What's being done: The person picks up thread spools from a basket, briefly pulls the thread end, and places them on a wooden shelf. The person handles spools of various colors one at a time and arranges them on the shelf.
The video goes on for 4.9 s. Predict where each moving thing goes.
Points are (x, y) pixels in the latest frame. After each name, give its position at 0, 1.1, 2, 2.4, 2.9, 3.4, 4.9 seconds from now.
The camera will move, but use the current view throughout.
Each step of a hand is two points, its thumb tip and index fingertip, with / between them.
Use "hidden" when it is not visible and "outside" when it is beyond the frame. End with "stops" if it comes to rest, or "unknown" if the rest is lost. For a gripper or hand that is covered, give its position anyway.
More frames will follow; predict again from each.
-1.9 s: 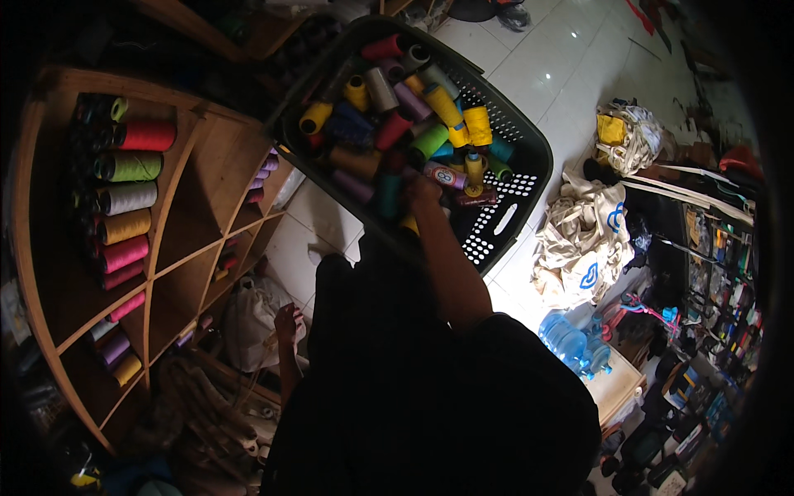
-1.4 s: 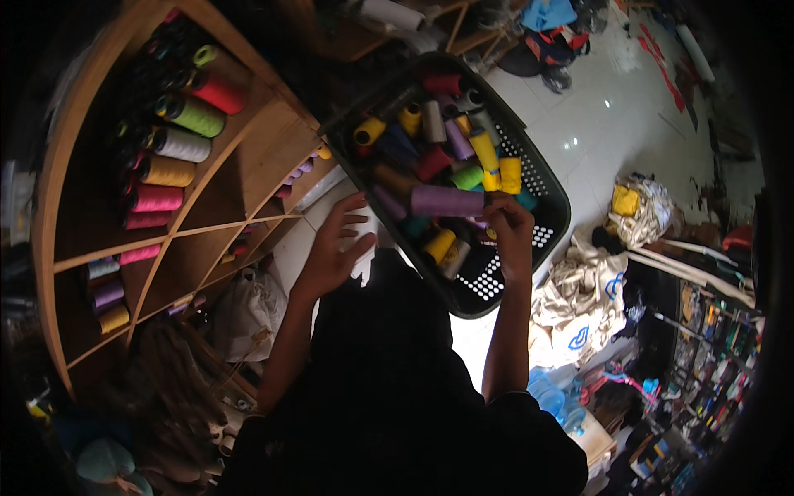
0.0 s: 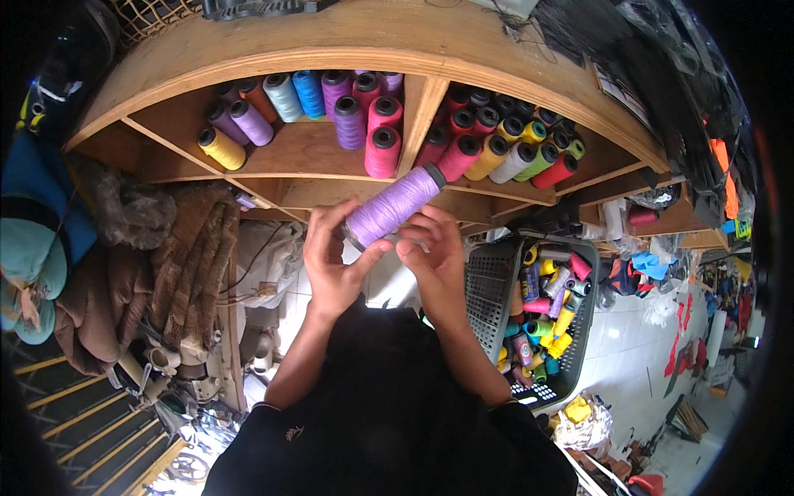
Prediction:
light purple thread spool: (392, 207) (299, 191) (284, 191) (294, 167) (280, 115) stops
left hand: (388, 243)/(355, 204) (312, 212)/(303, 185) (293, 211)/(286, 185) (301, 190)/(288, 172) (284, 146)/(275, 129) (282, 151)/(271, 134) (394, 293)/(404, 244)
right hand: (397, 244)/(426, 209) (317, 218)/(335, 174) (331, 220)/(344, 176) (308, 196)/(316, 165) (292, 139)/(303, 112) (295, 152)/(299, 130) (416, 234)/(369, 221)

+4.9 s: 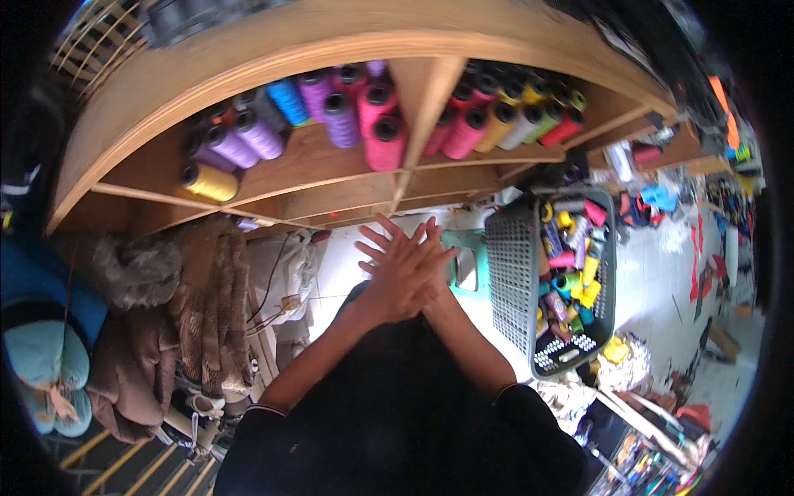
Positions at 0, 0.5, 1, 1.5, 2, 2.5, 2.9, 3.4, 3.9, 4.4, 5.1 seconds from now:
dark teal thread spool: hidden (541, 291) (541, 291) (551, 292) (560, 300) stops
yellow thread spool: hidden (570, 314) (570, 314) (570, 314) (567, 310) (570, 306) (540, 301) stops
yellow thread spool: hidden hidden hidden hidden hidden hidden hidden (570, 307) (556, 330) (557, 314) (557, 314)
left hand: (428, 288)/(424, 233) (442, 251)/(469, 246) (387, 245)/(393, 252) (362, 319)/(356, 313) (380, 290)/(371, 289) (367, 312)/(361, 309) (371, 294)/(365, 293) (365, 311)/(357, 309) (369, 296)/(363, 296) (360, 304)/(355, 302) (369, 299)/(364, 299)
right hand: (431, 219)/(379, 216) (442, 284)/(447, 248) (534, 286)/(542, 289) (536, 290)/(547, 293) (557, 301)/(566, 303) (564, 311)/(564, 313) (557, 312)/(563, 300) (555, 321)/(558, 320) (552, 326)/(556, 316) (542, 296)/(543, 290) (552, 301)/(557, 293)

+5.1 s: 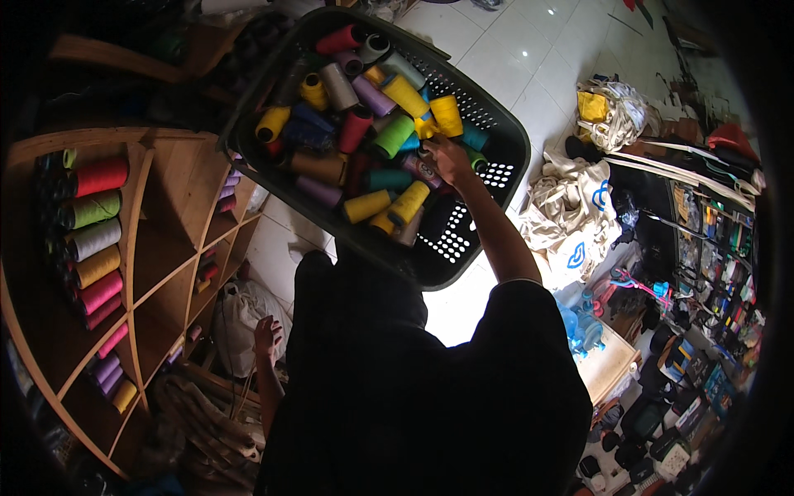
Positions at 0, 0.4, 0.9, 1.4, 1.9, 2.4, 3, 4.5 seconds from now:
cream thread spool: hidden (442, 155) (235, 266) (122, 344) (129, 382) (143, 419) (136, 415) (142, 398)
left hand: (269, 318)/(272, 316) (274, 308)/(276, 306) (258, 291)/(224, 233) (180, 330)/(156, 346) (172, 368)/(156, 376) (164, 422)/(149, 396) (169, 392)/(155, 398) (166, 378)/(146, 380)
right hand: (426, 158)/(425, 144) (457, 162)/(465, 155) (308, 224)/(304, 161) (169, 329)/(165, 308) (154, 373)/(157, 370) (157, 385)/(156, 380) (148, 402)/(149, 396) (161, 391)/(141, 368)

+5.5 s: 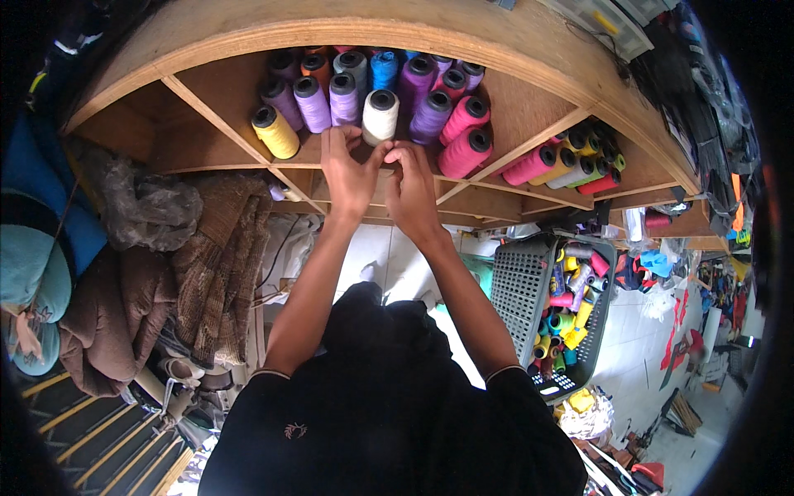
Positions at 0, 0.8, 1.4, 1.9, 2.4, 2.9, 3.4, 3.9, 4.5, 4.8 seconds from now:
bright green thread spool: hidden hidden hidden hidden (566, 369) (566, 369) (563, 363) (560, 357) (544, 338) (544, 338)
left hand: (380, 143)/(361, 133) (366, 154)/(370, 133) (372, 238)/(379, 225) (650, 478)/outside (585, 342)/(581, 335) (353, 304)/(349, 304) (347, 311)/(343, 311) (353, 312)/(350, 310) (367, 298)/(363, 296) (365, 308)/(363, 304)
right hand: (397, 178)/(392, 152) (377, 161)/(379, 134) (392, 210)/(395, 195) (449, 315)/(450, 310) (532, 336)/(534, 343) (529, 339)/(534, 346) (547, 359)/(558, 366) (558, 362)/(562, 366) (545, 348)/(560, 355) (556, 352)/(565, 363)

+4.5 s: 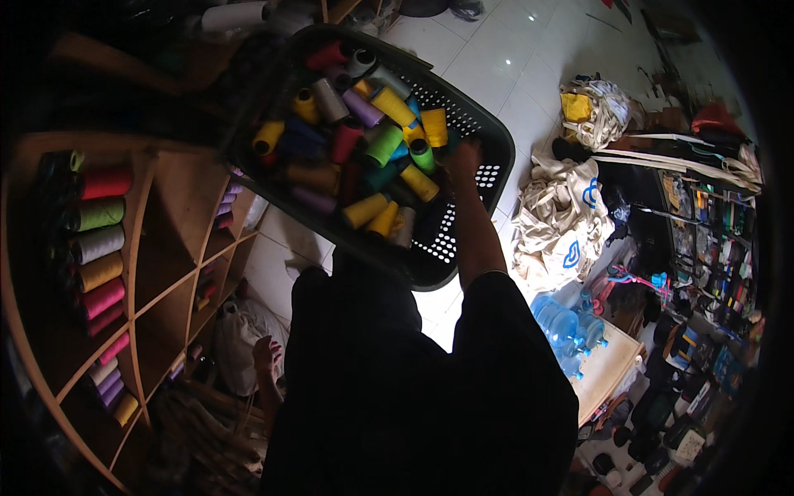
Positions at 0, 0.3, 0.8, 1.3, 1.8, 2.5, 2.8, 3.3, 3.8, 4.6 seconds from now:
bright green thread spool: (422, 155) (422, 155) (420, 155) (403, 146) (202, 246) (136, 351) (131, 378) (133, 393) (129, 384) (154, 400)
left hand: (268, 337)/(270, 335) (278, 340)/(278, 336) (270, 335)/(271, 333) (258, 270)/(254, 259) (195, 290)/(175, 245) (157, 402)/(122, 396) (147, 411)/(132, 429) (148, 413)/(145, 440) (140, 411)/(135, 423) (155, 452)/(142, 431)
right hand: (438, 157)/(464, 140) (448, 150)/(475, 143) (417, 165)/(422, 143) (427, 165)/(415, 157) (262, 261)/(256, 249) (142, 393)/(121, 371) (141, 426)/(122, 417) (134, 438)/(132, 432) (139, 449)/(135, 443) (133, 411)/(115, 394)

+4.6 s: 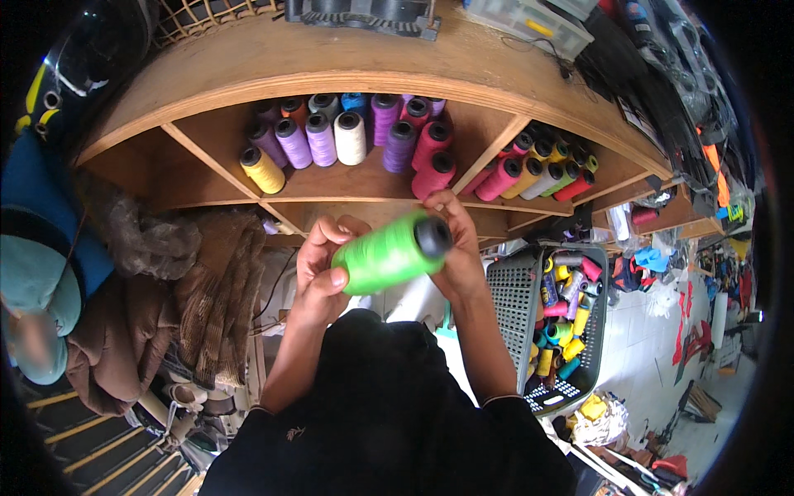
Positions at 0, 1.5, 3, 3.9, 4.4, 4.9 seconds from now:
bright green thread spool: (391, 253) (385, 238) (375, 162) (367, 168) (379, 169) (401, 165)
left hand: (342, 276)/(350, 239) (337, 258)/(336, 259) (379, 182)/(357, 159) (374, 185)/(356, 165) (383, 190)/(366, 170) (395, 185)/(383, 157)
right hand: (418, 234)/(425, 199) (371, 258)/(394, 226) (370, 185)/(393, 164) (363, 189)/(390, 168) (367, 195)/(395, 172) (376, 227)/(400, 195)

